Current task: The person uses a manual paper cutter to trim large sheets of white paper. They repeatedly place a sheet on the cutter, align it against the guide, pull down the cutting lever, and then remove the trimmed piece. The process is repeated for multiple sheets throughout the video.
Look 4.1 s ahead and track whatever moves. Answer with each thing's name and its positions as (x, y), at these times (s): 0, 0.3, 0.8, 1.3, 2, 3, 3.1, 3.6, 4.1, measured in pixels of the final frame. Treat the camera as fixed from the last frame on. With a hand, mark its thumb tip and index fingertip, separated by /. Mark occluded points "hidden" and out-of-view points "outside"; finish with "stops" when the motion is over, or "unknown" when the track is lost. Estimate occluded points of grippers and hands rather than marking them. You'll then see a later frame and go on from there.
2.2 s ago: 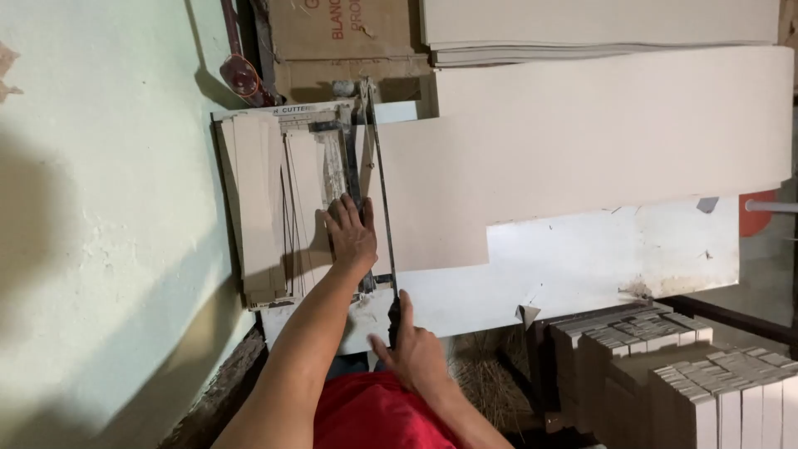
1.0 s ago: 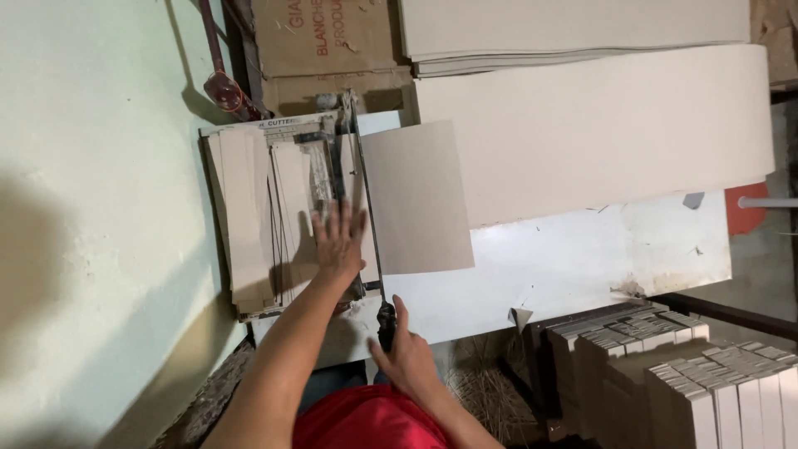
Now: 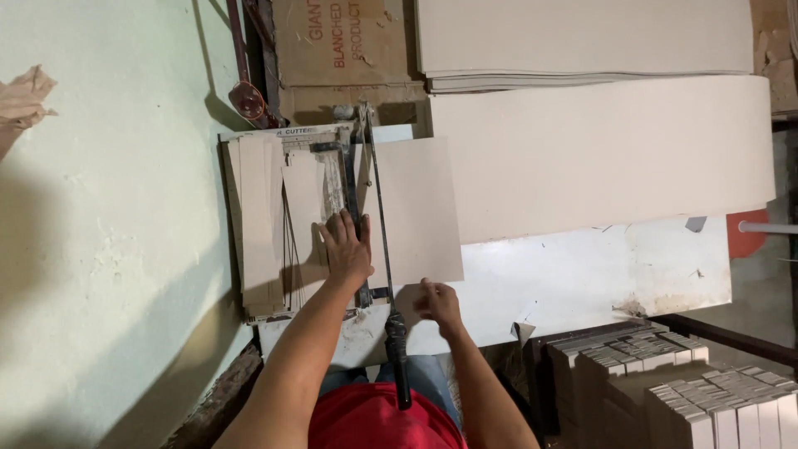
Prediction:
short off-white paper sheet: (411, 212) (415, 209) (415, 209) (422, 226) (398, 210) stops
narrow paper strip: hidden hidden (368, 211) (285, 225) stops
narrow paper strip: hidden hidden hidden hidden hidden (369, 222) (366, 223) (304, 216) (304, 213)
left hand: (373, 266)/(363, 222) (370, 270)/(364, 214) (372, 276)/(373, 265) (341, 279)/(343, 267) (368, 271)/(365, 214) (380, 278)/(378, 285) (375, 290)/(369, 299) (324, 286)/(323, 282) (333, 299)/(336, 286)
right hand: (423, 276)/(421, 288) (369, 344)/(397, 303) (397, 323)/(402, 301) (463, 279)/(467, 261) (398, 306)/(422, 271) (414, 273)/(411, 270) (395, 247)/(397, 238) (401, 252)/(410, 246) (425, 254)/(431, 248)

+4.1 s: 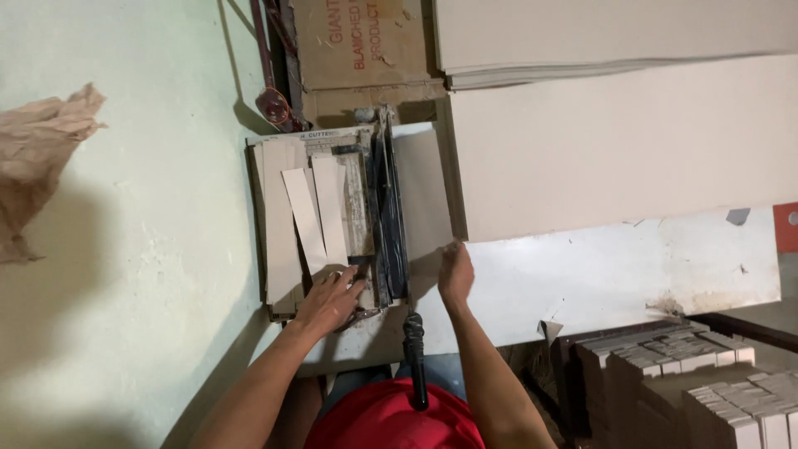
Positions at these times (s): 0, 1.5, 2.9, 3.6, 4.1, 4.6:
paper cutter lever with black handle: (403, 262) (404, 252) (408, 260) (406, 236) (406, 248) (407, 261)
short off-white paper sheet: (424, 206) (420, 212) (399, 215) (414, 216) stops
narrow paper strip: hidden hidden hidden (392, 209) (392, 209) (335, 227)
left hand: (358, 298)/(361, 285) (394, 273)/(393, 229) (391, 257)/(381, 216) (391, 264)/(386, 213) (388, 266)/(387, 222) (361, 301)/(357, 298)
right hand: (448, 253)/(454, 246) (395, 335)/(416, 306) (419, 259)/(423, 256) (407, 336)/(419, 303) (403, 344)/(420, 310) (415, 260)/(429, 254)

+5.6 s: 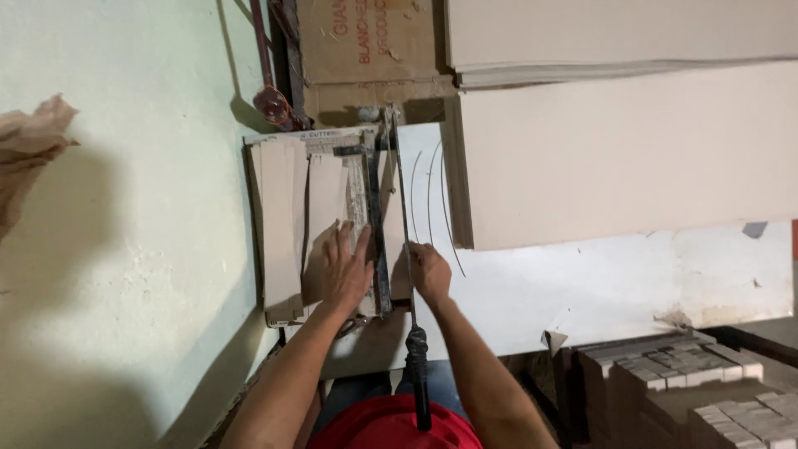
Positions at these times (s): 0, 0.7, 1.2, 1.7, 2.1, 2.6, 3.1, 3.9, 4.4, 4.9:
short off-white paper sheet: (394, 224) (391, 225) (391, 225) (383, 241) (294, 294) (319, 245) hidden hidden hidden hidden
long off-white paper sheet: (636, 156) (636, 156) (636, 156) (636, 156) (636, 156) (636, 156) (636, 156) (663, 153) (689, 153) (652, 194)
left hand: (368, 262)/(364, 227) (386, 268)/(384, 224) (383, 253)/(383, 227) (403, 298)/(401, 297) (324, 317)/(326, 313) (326, 257)/(337, 226) (368, 264)/(367, 243) (507, 232)/(473, 220) (527, 220)/(523, 224) (424, 273)/(425, 266)
right hand: (413, 255)/(408, 250) (409, 334)/(429, 297) (398, 356)/(417, 318) (427, 382)/(444, 337) (488, 376)/(503, 349) (527, 423)/(534, 411) (514, 361)/(519, 349) (564, 236)/(552, 244) (574, 228)/(570, 239) (548, 273)/(547, 287)

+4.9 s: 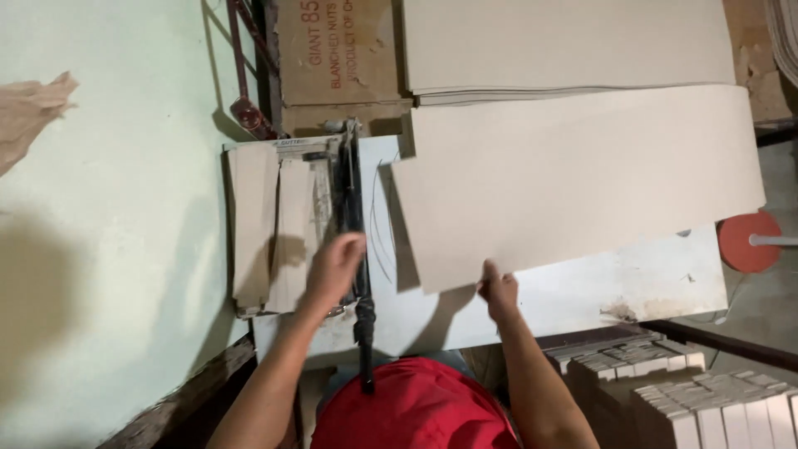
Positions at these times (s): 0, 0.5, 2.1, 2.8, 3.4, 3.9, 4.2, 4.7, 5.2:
paper cutter lever with black handle: (360, 259) (366, 259) (366, 259) (366, 259) (363, 247) (364, 237) (367, 259) stops
long off-white paper sheet: (580, 193) (535, 218) (498, 188) (519, 196) (521, 195) (521, 195) (521, 195) (534, 200) (524, 209)
narrow paper strip: hidden hidden (347, 214) (289, 216) (289, 216) (289, 216) hidden hidden hidden
narrow paper strip: hidden hidden hidden hidden hidden (348, 206) (350, 219) (349, 211) (292, 235)
left hand: (363, 244)/(366, 241) (317, 329)/(320, 323) (348, 249)/(354, 251) (344, 257)/(342, 228) (349, 268)/(347, 215) (351, 260)/(347, 217) (348, 250)/(354, 250) (339, 280)/(349, 279) (295, 310)/(300, 310)
right hand: (490, 261)/(492, 276) (410, 283)/(414, 289) (366, 304)/(384, 289) (424, 272)/(425, 275) (351, 336)/(372, 298) (370, 334)/(377, 297) (375, 304)/(387, 291) (456, 263)/(457, 272) (430, 270)/(430, 276)

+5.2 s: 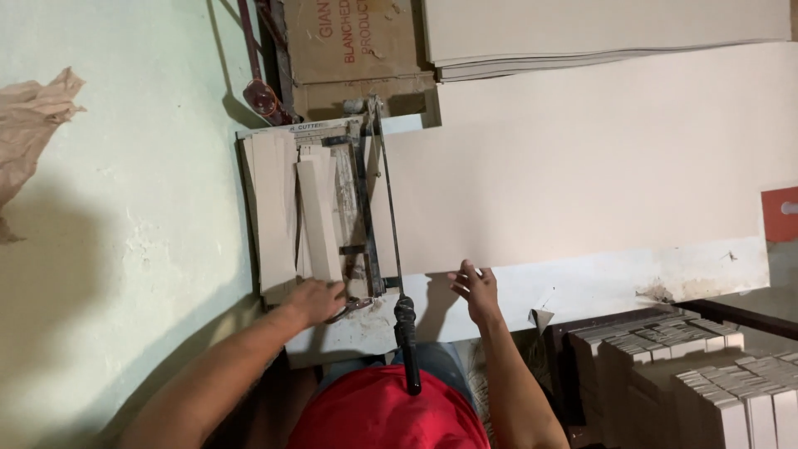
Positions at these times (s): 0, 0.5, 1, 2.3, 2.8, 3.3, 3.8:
paper cutter lever with black handle: (397, 249) (397, 249) (394, 225) (395, 241) (393, 225) (398, 235) (398, 245)
long off-white paper sheet: (571, 193) (555, 186) stops
narrow paper strip: (318, 224) (313, 209) (313, 209) hidden hidden hidden hidden
left hand: (327, 304)/(331, 303) (381, 251)/(372, 203) (378, 249)/(375, 199) (382, 261)/(372, 207) (380, 260)/(377, 205) (384, 262)/(377, 209) (376, 244)/(388, 246)
right hand: (466, 259)/(465, 265) (454, 255)/(453, 270) (399, 322)/(410, 287) (437, 269)/(439, 277) (399, 323)/(411, 288) (400, 327)/(411, 291) (429, 294)/(443, 281)

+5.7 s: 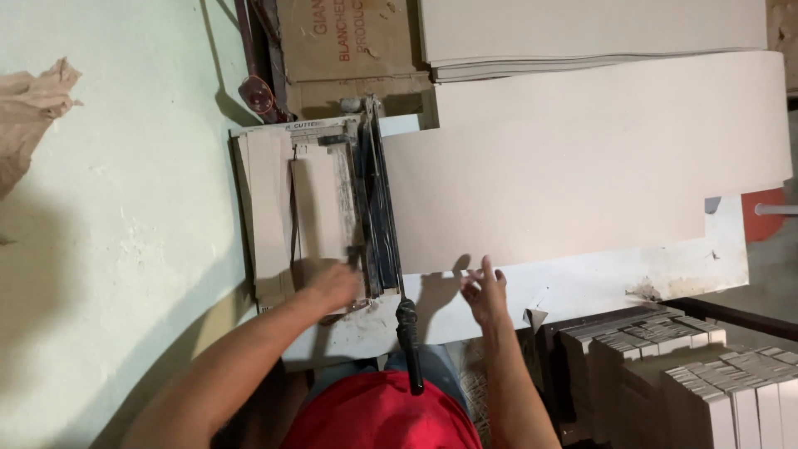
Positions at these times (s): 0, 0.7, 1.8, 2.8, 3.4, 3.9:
paper cutter lever with black handle: (397, 249) (397, 249) (397, 249) (393, 244) (394, 230) (401, 252)
long off-white paper sheet: (546, 191) (529, 196) (543, 194) (525, 191) stops
narrow paper strip: (319, 218) (302, 222) stops
narrow paper strip: hidden hidden hidden hidden (378, 199) (378, 216)
left hand: (358, 297)/(357, 292) (380, 264)/(369, 221) (366, 296)/(368, 291) (381, 269)/(374, 208) (379, 263)/(372, 211) (385, 284)/(387, 280)
right hand: (486, 258)/(495, 272) (450, 266)/(447, 280) (487, 264)/(494, 276) (376, 338)/(411, 290) (396, 326)/(407, 296) (419, 340)/(433, 312)

